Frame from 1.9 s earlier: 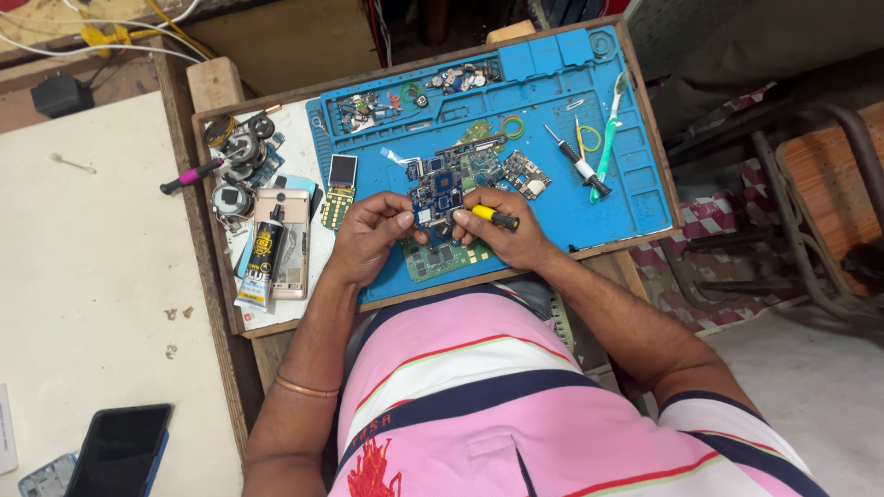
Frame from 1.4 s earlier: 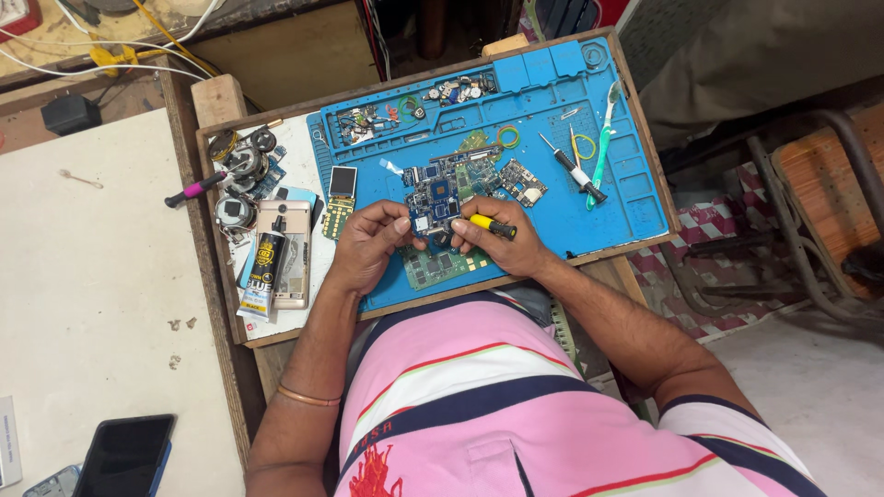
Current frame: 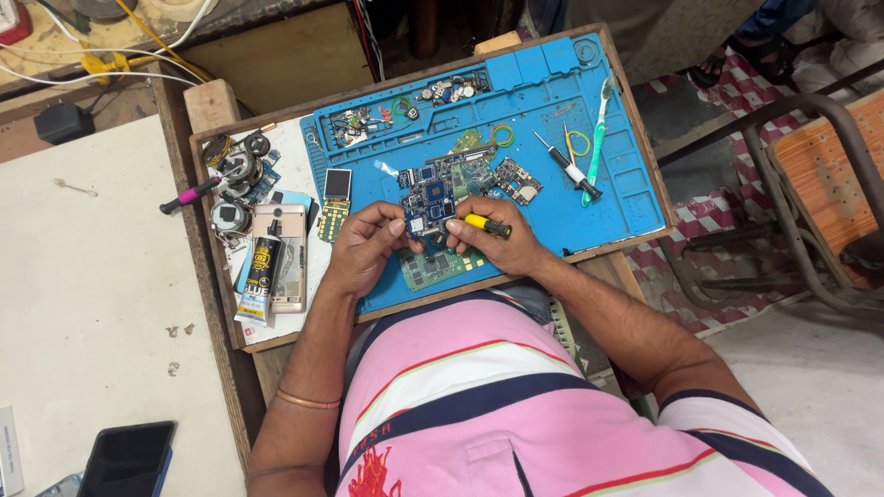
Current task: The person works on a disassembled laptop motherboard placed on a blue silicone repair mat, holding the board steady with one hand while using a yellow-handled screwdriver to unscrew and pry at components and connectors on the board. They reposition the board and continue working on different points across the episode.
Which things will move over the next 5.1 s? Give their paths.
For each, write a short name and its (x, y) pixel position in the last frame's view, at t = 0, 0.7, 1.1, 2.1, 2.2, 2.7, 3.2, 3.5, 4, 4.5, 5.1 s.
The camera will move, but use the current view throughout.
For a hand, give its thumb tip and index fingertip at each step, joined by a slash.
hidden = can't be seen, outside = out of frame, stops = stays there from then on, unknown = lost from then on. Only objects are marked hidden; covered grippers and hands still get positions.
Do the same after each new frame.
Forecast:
left hand: (398, 224)/(407, 223) (399, 216)/(405, 206) (435, 251)/(397, 173) (440, 253)/(397, 178) (440, 253)/(398, 176) (416, 229)/(411, 199) (411, 228)/(419, 225) stops

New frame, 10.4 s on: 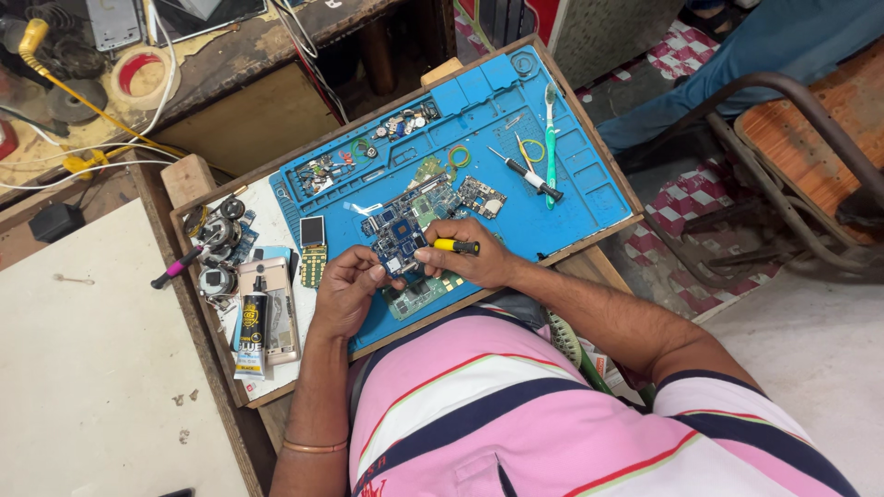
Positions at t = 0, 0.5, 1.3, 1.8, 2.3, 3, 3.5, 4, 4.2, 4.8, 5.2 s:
right hand: (421, 255)/(431, 262) (424, 254)/(432, 259) (426, 250)/(431, 255) stops

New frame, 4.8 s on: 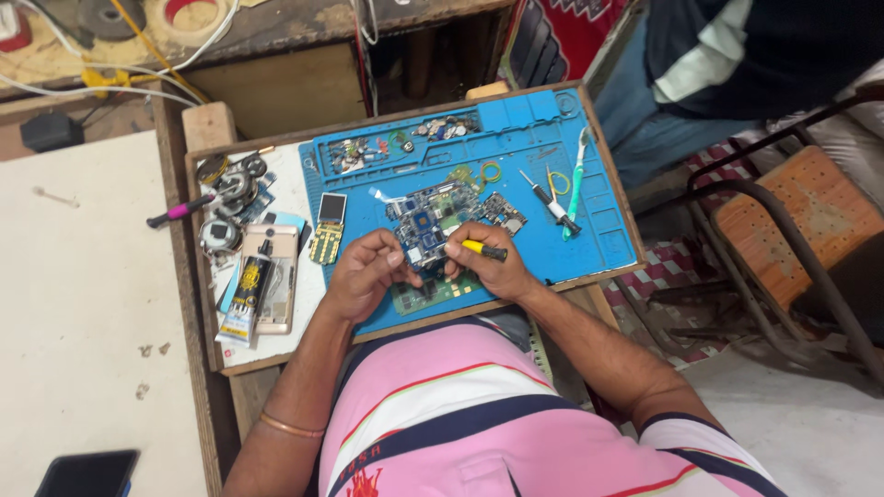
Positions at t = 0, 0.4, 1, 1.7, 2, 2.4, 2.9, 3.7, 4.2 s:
left hand: (396, 254)/(399, 255) (395, 253)/(400, 254) (400, 252)/(407, 253) (412, 258)/(398, 213) (433, 277)/(385, 197) (413, 265)/(382, 202) (405, 247)/(389, 200) (408, 251)/(414, 249) (399, 245)/(410, 245)
right hand: (451, 248)/(449, 255) (452, 249)/(449, 255) (454, 247)/(452, 252) (460, 244)/(461, 248) (458, 244)/(460, 249) (457, 242)/(459, 247) (460, 236)/(460, 239) (461, 240)/(461, 244) (459, 246)/(458, 247)

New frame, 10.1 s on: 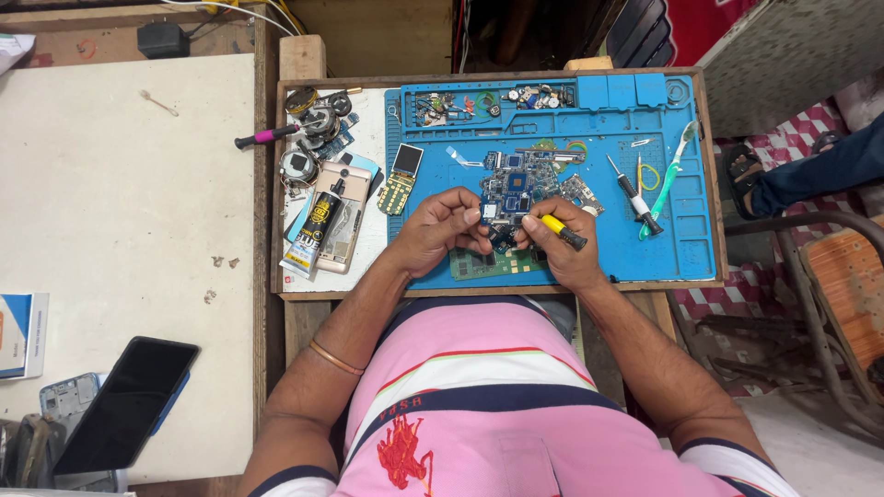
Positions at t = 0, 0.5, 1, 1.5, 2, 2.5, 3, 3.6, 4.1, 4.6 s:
blue laptop motherboard: (517, 182) (515, 181) (515, 183) (510, 185) (511, 188) (519, 201) (515, 205) (516, 214) stops
yellow-handled screwdriver: (557, 226) (556, 227) (555, 227) (552, 229) (553, 229) (550, 234) stops
left hand: (472, 211)/(477, 216) (472, 214)/(477, 218) (472, 215)/(478, 221) (471, 216)/(477, 221) (471, 220)/(475, 226) (478, 224)/(481, 226) (478, 232)/(479, 234) (472, 216)/(481, 214) stops
right hand: (528, 222)/(525, 222) (528, 221)/(526, 221) (527, 221)/(524, 220) (525, 223)/(522, 224) (525, 224)/(523, 227) (523, 230)/(522, 240) stops

